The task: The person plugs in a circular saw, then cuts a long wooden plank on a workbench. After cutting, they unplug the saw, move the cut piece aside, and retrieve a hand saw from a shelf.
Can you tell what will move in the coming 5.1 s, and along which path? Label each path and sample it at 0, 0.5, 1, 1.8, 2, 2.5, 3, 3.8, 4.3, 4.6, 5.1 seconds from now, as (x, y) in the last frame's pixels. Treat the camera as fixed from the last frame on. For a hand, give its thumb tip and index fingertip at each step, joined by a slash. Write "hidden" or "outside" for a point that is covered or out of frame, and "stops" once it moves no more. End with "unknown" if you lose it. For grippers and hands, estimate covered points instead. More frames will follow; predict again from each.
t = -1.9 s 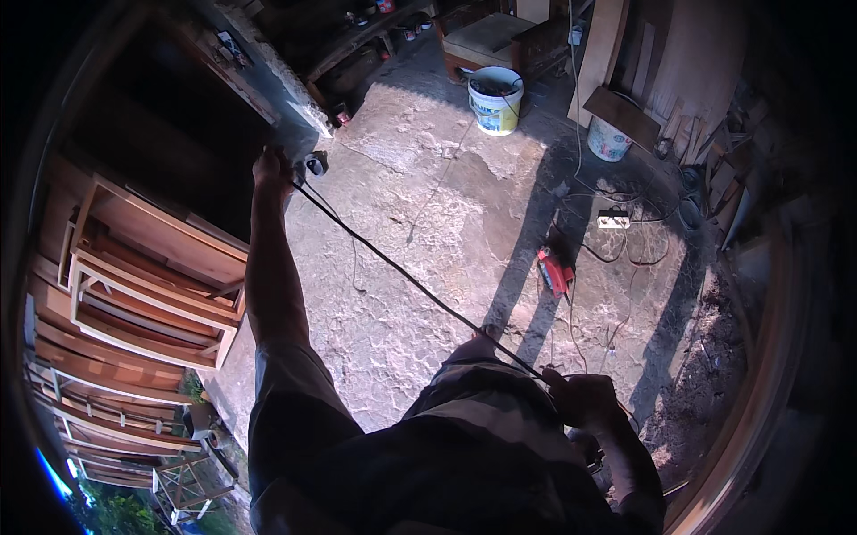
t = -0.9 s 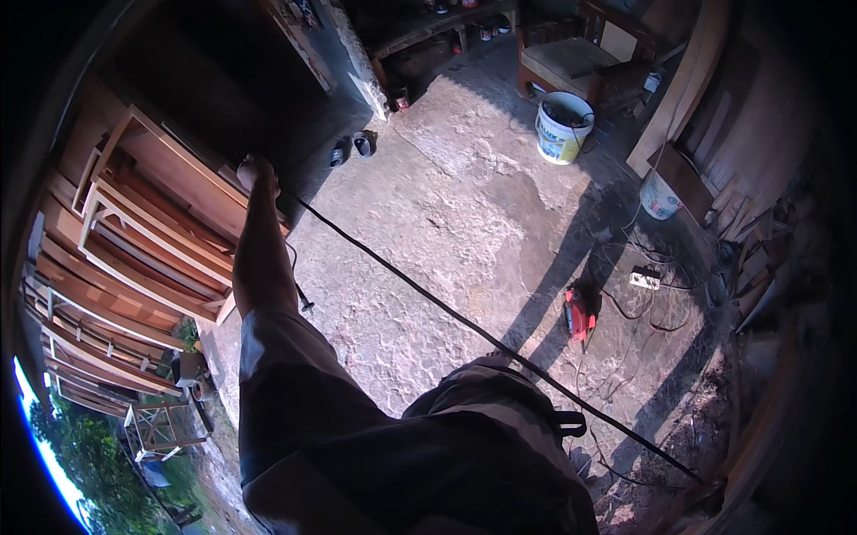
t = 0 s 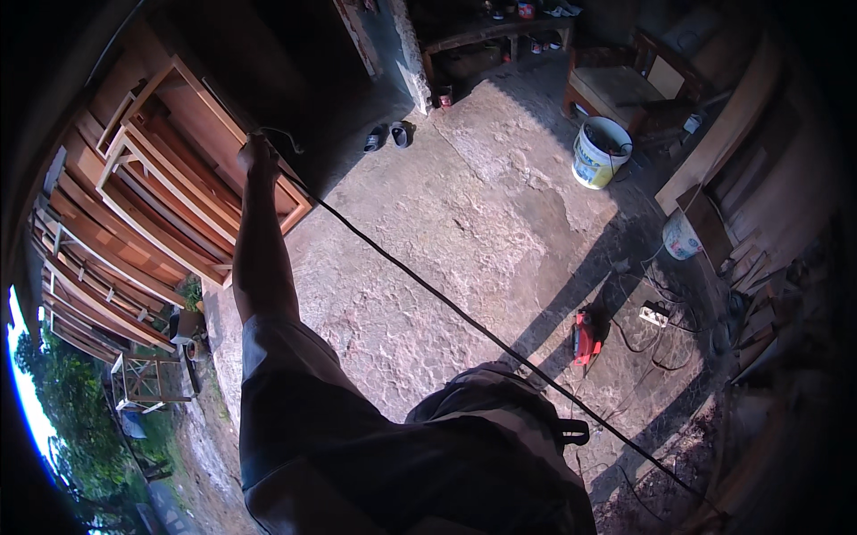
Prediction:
black power cord with plug: (475, 324) (579, 322) (565, 288) (540, 335) (560, 371) (539, 396) (682, 326) (683, 278) (652, 292) (626, 297) (604, 317)
left hand: (258, 131)/(267, 139) (280, 152)/(277, 161) (555, 287)/(567, 299) (586, 139)/(586, 132) (607, 62)/(628, 79) (655, 102)/(662, 108) (650, 342)/(645, 355) (579, 272)/(588, 267) (569, 212)/(566, 218) (517, 191)/(515, 197) (528, 186)/(523, 190)
right hand: (664, 448)/(659, 452) (707, 437)/(698, 441) (563, 326)/(575, 314) (536, 451)/(526, 445) (531, 462)/(531, 455) (487, 495)/(479, 485) (639, 392)/(617, 365) (672, 276)/(669, 272) (705, 384)/(703, 363) (686, 397)/(681, 389) (658, 436)/(656, 433)

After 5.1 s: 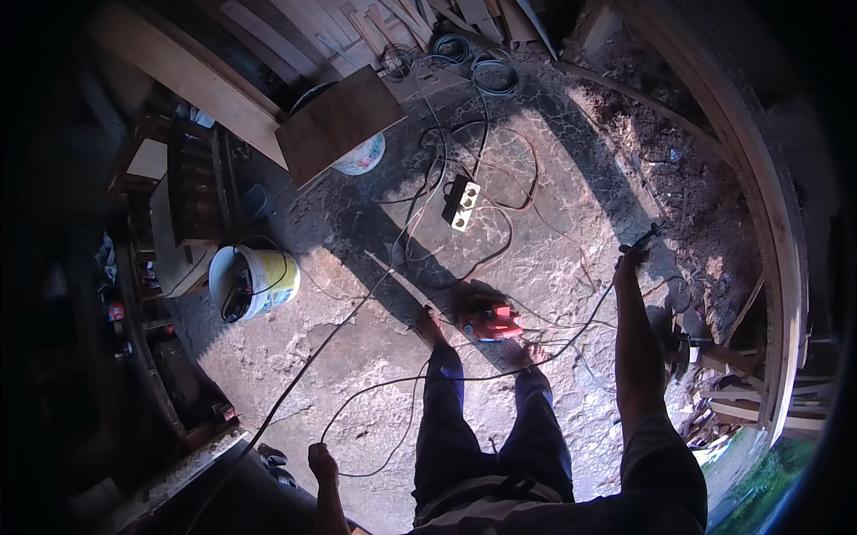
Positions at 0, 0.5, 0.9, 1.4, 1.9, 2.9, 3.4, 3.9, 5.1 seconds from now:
black power cord with plug: (475, 377) (394, 329) (390, 320) (390, 326) (391, 312) (382, 307) (383, 307) (384, 310) (560, 345)
left hand: (321, 446)/(326, 449) (441, 387)/(430, 372) (431, 377)/(424, 369) (430, 374)/(423, 367) (429, 372)/(422, 365) (426, 375)/(419, 367) (425, 372)/(418, 365) (425, 369)/(418, 362) (519, 452)/(514, 443)
right hand: (635, 241)/(630, 243) (465, 226)/(469, 222) (470, 223)/(477, 227) (474, 227)/(476, 226) (468, 227)/(470, 226) (475, 221)/(474, 218) (472, 224)/(472, 222) (474, 230)/(470, 222) (612, 491)/(612, 487)

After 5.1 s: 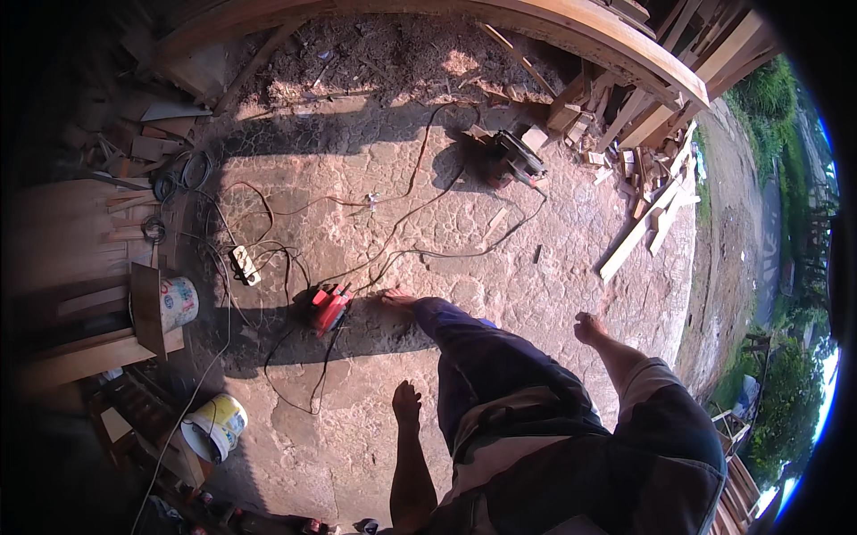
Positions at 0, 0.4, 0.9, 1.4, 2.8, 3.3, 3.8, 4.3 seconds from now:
circular saw: (514, 158) (514, 158) (514, 158) (514, 158) (541, 168) (637, 182) (731, 116) (731, 116)
left hand: (409, 386)/(408, 380) (471, 363)/(468, 361) (537, 296)/(513, 287) (531, 285)/(512, 269) (553, 284)/(538, 278) (596, 247)/(580, 228) (640, 186)/(631, 171) (686, 102)/(680, 102)
right hand: (578, 325)/(576, 320) (569, 260)/(563, 246) (569, 253)/(563, 251) (583, 258)/(574, 254) (545, 176)/(542, 159) (712, 208)/(696, 161) (754, 145)/(745, 118) (752, 136)/(742, 115)

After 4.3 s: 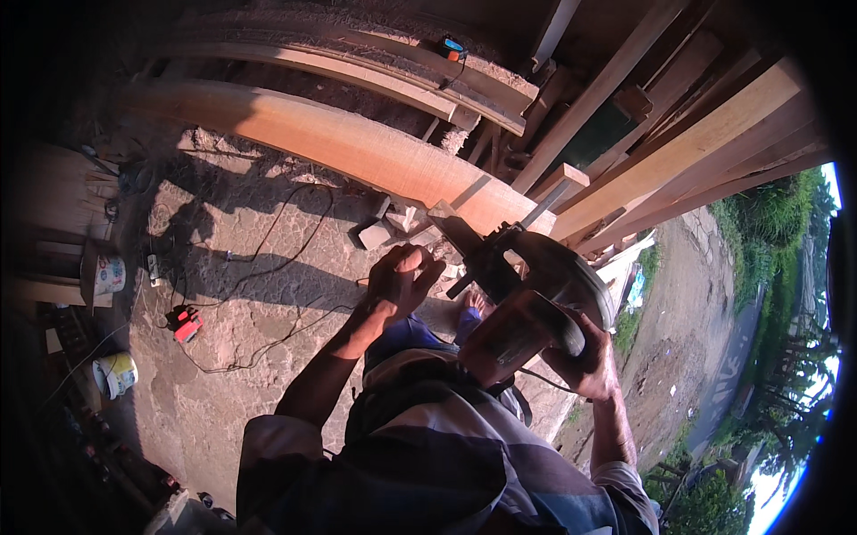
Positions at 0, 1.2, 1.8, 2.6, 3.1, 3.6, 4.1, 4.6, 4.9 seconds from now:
circular saw: (533, 301) (567, 291) (568, 278) (580, 264) stops
left hand: (434, 265)/(427, 262) (516, 280)/(497, 276) (514, 276)/(507, 271) (526, 262)/(511, 275) (534, 260)/(513, 278) (529, 257)/(498, 266) (520, 251)/(509, 248) (525, 256)/(514, 246) (533, 243)/(531, 240)
right hand: (549, 351)/(554, 307) (588, 324)/(580, 291) (593, 314)/(584, 284) (608, 289)/(602, 264) (613, 286)/(605, 264) (613, 284)/(607, 267) (612, 283)/(609, 272) (608, 287)/(600, 265) (611, 284)/(603, 267)

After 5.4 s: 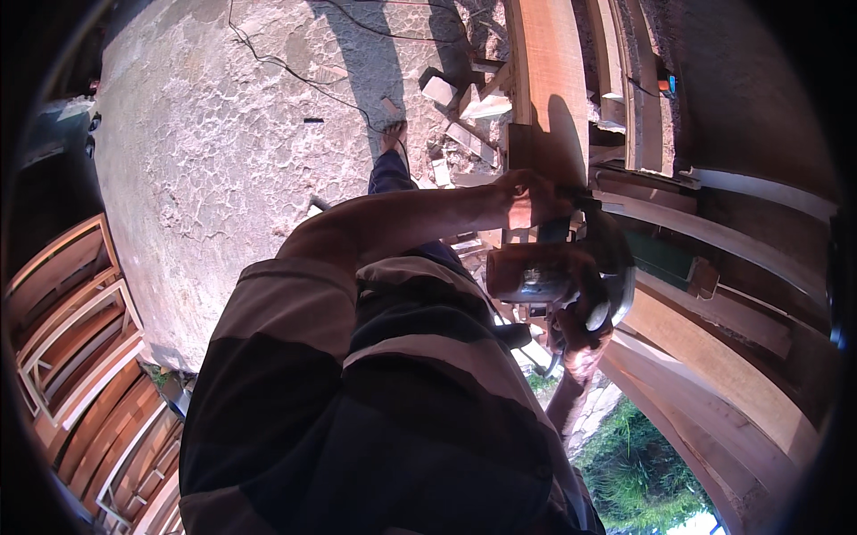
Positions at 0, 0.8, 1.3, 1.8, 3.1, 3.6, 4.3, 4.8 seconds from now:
left hand: (549, 215)/(554, 209) (554, 210)/(544, 204) (553, 212)/(551, 212) (533, 188)/(553, 190) (500, 131)/(548, 118) (544, 231)/(532, 229) (529, 210)/(532, 200) (539, 214)/(538, 204)
right hand: (563, 315)/(578, 280) (561, 314)/(571, 303) (558, 312)/(573, 287) (552, 311)/(576, 274) (555, 312)/(568, 297) (556, 310)/(573, 293) stops

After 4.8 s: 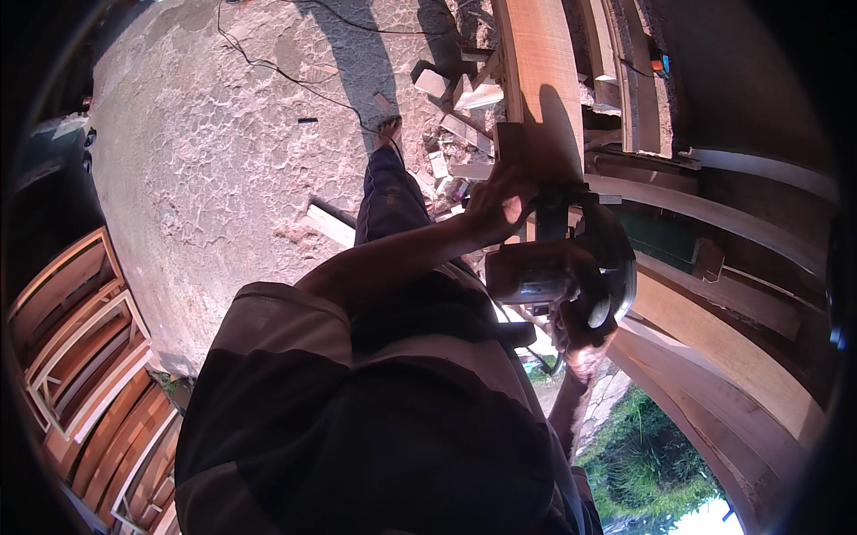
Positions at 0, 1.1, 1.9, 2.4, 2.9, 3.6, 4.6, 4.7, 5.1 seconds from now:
left hand: (535, 203)/(533, 193) (531, 193)/(532, 187) (532, 190)/(533, 184) (536, 201)/(537, 176) (557, 197)/(540, 178) (555, 195)/(546, 187) (502, 126)/(543, 109) (493, 132)/(541, 109) (493, 130)/(540, 108)
right hand: (565, 308)/(578, 286) (569, 308)/(574, 294) (564, 307)/(572, 304) (560, 303)/(572, 295) (562, 303)/(570, 289) (562, 302)/(570, 288) (560, 296)/(574, 281) stops

